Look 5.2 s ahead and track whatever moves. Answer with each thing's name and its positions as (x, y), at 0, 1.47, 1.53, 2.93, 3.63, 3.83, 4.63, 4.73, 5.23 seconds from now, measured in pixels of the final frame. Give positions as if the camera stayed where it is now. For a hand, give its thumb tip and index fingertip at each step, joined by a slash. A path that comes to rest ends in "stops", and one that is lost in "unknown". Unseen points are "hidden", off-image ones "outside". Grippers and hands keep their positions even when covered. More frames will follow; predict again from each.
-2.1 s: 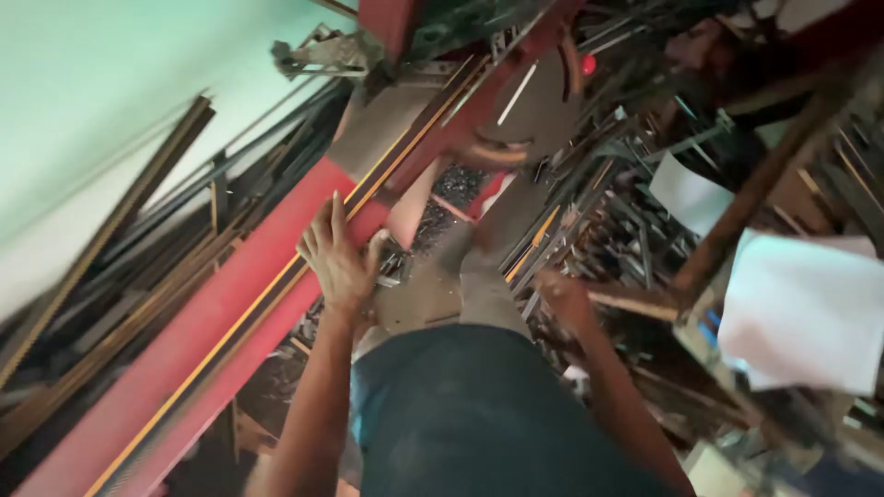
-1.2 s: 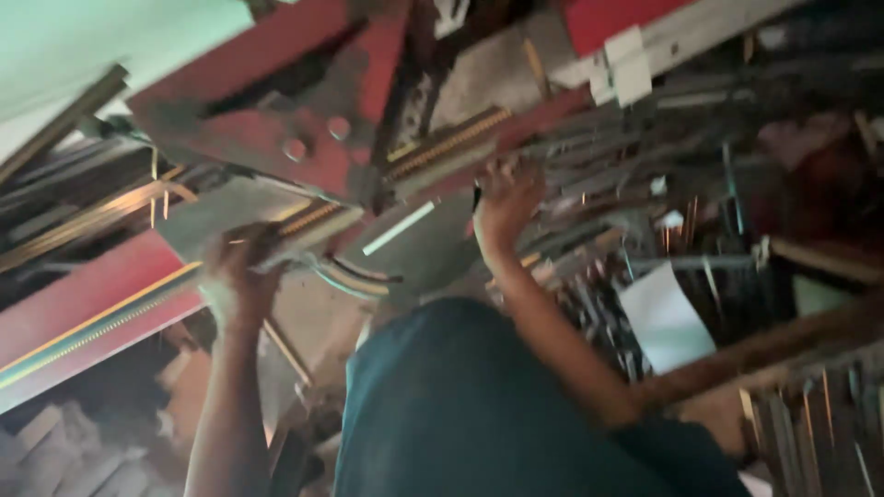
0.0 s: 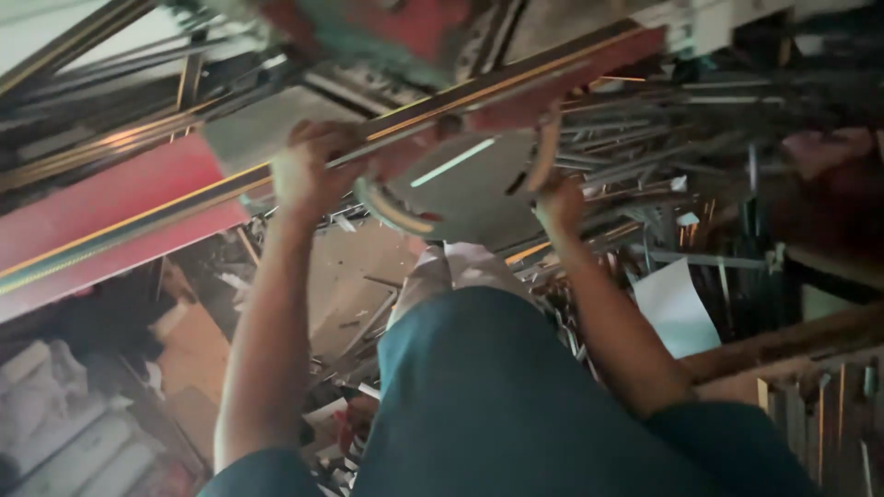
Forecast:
long black moulding strip with gold trim: (283, 173) (265, 185) (263, 188) (207, 221) (198, 210) (194, 211) (272, 176) (269, 183) (276, 182)
lever with red ball knob: (555, 193) (577, 174) (580, 176) (587, 148) (587, 148) (587, 148) (587, 148) (587, 148) (582, 168)
left hand: (359, 161)/(353, 142) (360, 166)/(354, 148) (361, 167)/(354, 150) (362, 167)/(348, 154) (352, 165)/(340, 140) (293, 182)/(285, 166) (363, 152)/(362, 126) (364, 154)/(361, 126) (368, 158)/(364, 134)
right hand: (544, 184)/(553, 179) (557, 167)/(570, 157) (556, 166)/(569, 156) unknown

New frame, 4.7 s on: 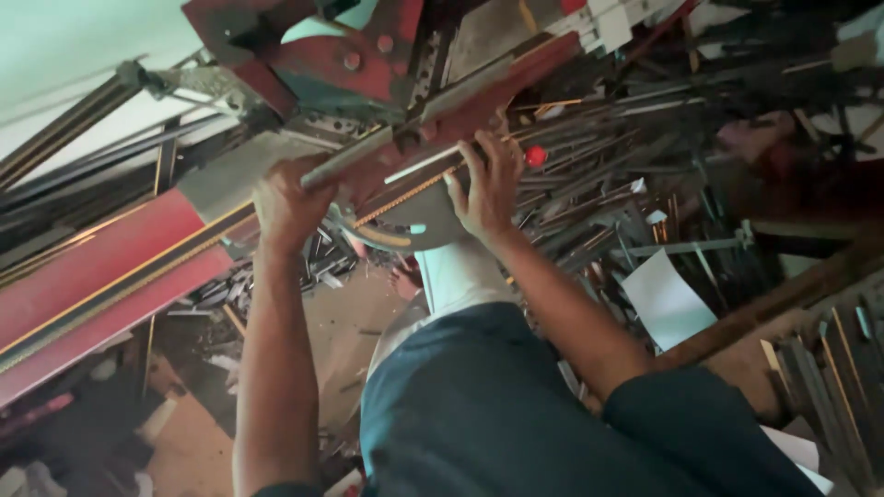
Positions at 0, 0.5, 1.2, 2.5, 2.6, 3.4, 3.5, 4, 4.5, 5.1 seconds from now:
long black moulding strip with gold trim: (249, 217) (255, 217) (253, 223) (198, 269) (198, 266) (166, 275) (182, 260) (214, 239) (252, 230) (243, 238)
short black and gold moulding piece: hidden hidden hidden (516, 57) (532, 44) (435, 207) (434, 205) (439, 203) (433, 214) (433, 214)
lever with red ball knob: (537, 156) (539, 177) (541, 172) (548, 163) (548, 163) (548, 163) (548, 163) (548, 163) (539, 168) (540, 198)
left hand: (335, 180)/(329, 155) (340, 184)/(333, 162) (335, 191)/(332, 175) (350, 192)/(343, 173) (351, 192)/(339, 171) (269, 234)/(255, 216) (287, 227)/(272, 207) (314, 202)/(298, 182) (335, 196)/(320, 179) (334, 204)/(316, 191)
right hand: (447, 171)/(464, 140) (520, 173)/(529, 173) (520, 169)/(531, 171) (532, 34)/(539, 15) (551, 23)/(546, 26) (440, 190)/(454, 158) (439, 191)/(452, 157) (446, 186)/(461, 151) (544, 141)/(548, 145) (523, 181)/(533, 198)

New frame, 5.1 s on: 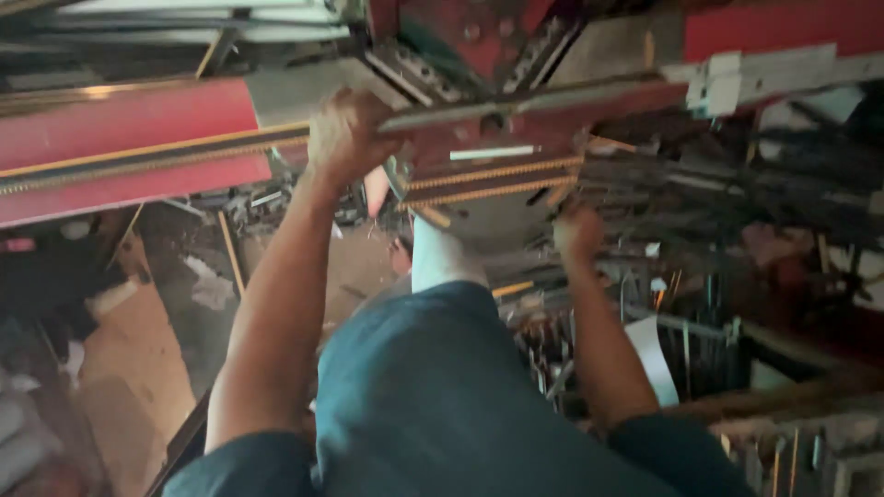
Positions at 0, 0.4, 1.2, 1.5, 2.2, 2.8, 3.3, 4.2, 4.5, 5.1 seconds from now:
long black moulding strip with gold trim: (304, 137) (302, 149) (258, 142) (236, 154) (223, 147) (273, 143) (314, 135) (300, 145) (296, 153) (303, 151)
short black and gold moulding piece: hidden hidden hidden (612, 59) (473, 204) (484, 210) (498, 205) (476, 215) stops
lever with red ball knob: (579, 215) (587, 217) (597, 184) (597, 184) (597, 184) (597, 184) (597, 184) (575, 215) (566, 214) (579, 215)
left hand: (404, 139)/(392, 120) (405, 138)/(391, 121) (401, 138)/(393, 117) (407, 142)/(392, 125) (397, 139)/(382, 122) (413, 139)/(404, 107) (404, 137)/(399, 116) (403, 149)/(396, 128) (395, 152)/(385, 137) (395, 151)/(391, 137)
right hand: (570, 193)/(571, 214) (572, 183)/(576, 197) (663, 89)/(674, 78) (646, 49)/(649, 43) (486, 181)/(498, 159) (487, 189)/(506, 161) (490, 189)/(512, 158) (564, 195)/(564, 214) (559, 195)/(561, 214) (573, 188)/(578, 184)

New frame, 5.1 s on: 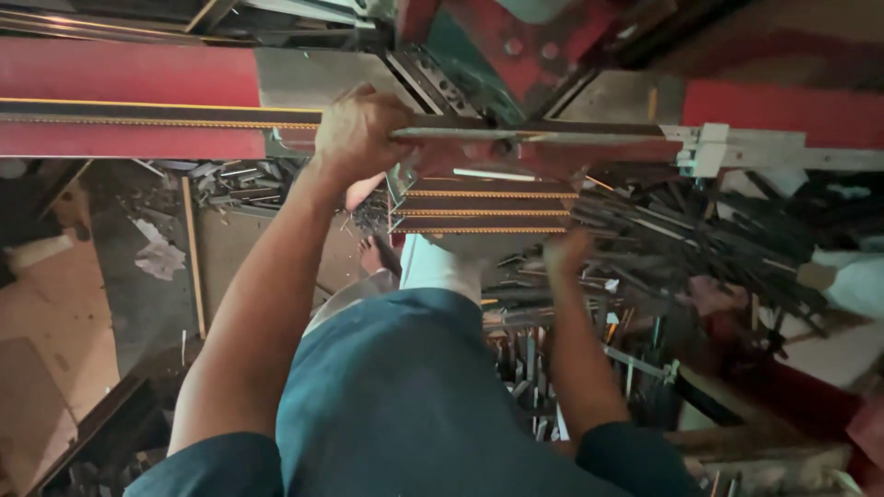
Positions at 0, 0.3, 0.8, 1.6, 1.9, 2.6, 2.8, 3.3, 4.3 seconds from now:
long black moulding strip with gold trim: (318, 120) (312, 123) (237, 123) (207, 118) (238, 105) (306, 113) (299, 115) (307, 130) (315, 129)
short black and gold moulding piece: hidden hidden (604, 112) (484, 183) (500, 187) (487, 182) (495, 191) stops
lever with red ball knob: (566, 244) (593, 216) (581, 225) (581, 225) (581, 225) (581, 225) (581, 225) (560, 247) (582, 226)
left hand: (413, 143)/(411, 128) (415, 147)/(413, 127) (419, 144)/(411, 124) (399, 140)/(393, 115) (349, 135)/(339, 108) (405, 138)/(396, 111) (407, 141)/(400, 119) (410, 157)/(399, 134) (409, 158)/(403, 136)
right hand: (565, 217)/(570, 215) (589, 194)/(583, 191) (640, 88)/(652, 83) (494, 179)/(520, 164) (504, 203)/(539, 178) (510, 199)/(544, 180) (577, 200)/(583, 212) (550, 234)/(553, 242) (572, 210)/(578, 204)

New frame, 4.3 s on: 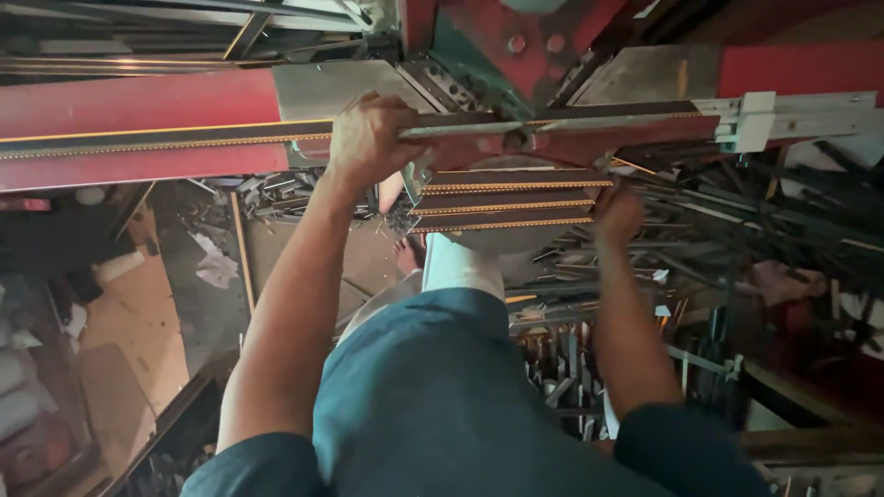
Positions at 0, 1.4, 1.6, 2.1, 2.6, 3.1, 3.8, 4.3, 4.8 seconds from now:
long black moulding strip with gold trim: (331, 130) (231, 139) (229, 136) (214, 147) (313, 113) (422, 113) (424, 105) (412, 108) (413, 110)
short black and gold moulding piece: hidden (505, 199) (499, 201) (503, 210) (518, 197) (528, 190) (508, 200) stops
lever with red ball knob: (616, 200) (617, 209) (617, 209) (617, 209) (617, 209) (617, 209) (599, 222) (601, 217) (605, 211)
left hand: (426, 147)/(417, 126) (427, 142)/(410, 121) (425, 142)/(405, 121) (348, 160)/(344, 139) (387, 130)/(377, 114) (444, 134)/(443, 109) (441, 127)/(433, 106) (431, 127)/(426, 105) (430, 131)/(427, 114)
right hand: (605, 185)/(611, 178) (515, 183)/(530, 186) (500, 177)/(518, 169) (503, 221)/(531, 178) (518, 202)/(548, 165) (537, 195)/(564, 162) (593, 199)/(595, 206) (588, 199)/(593, 201) (596, 189)/(597, 194)

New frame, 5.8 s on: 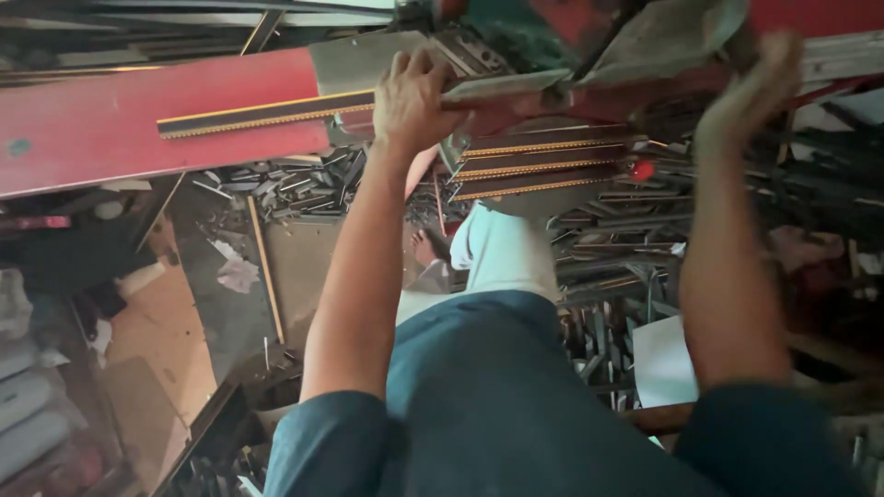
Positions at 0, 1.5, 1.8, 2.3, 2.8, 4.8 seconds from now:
long black moulding strip with gold trim: (345, 104) (543, 189) (620, 302) (678, 389) hidden hidden
left hand: (469, 114)/(453, 77) (578, 160)/(590, 160) (657, 180)/(666, 180) (654, 180)/(660, 180) (429, 49)/(429, 42) (249, 153)/(247, 119)
right hand: (733, 53)/(723, 58) (621, 282)/(638, 268) (695, 376)/(698, 386) (657, 388)/(650, 402) unknown

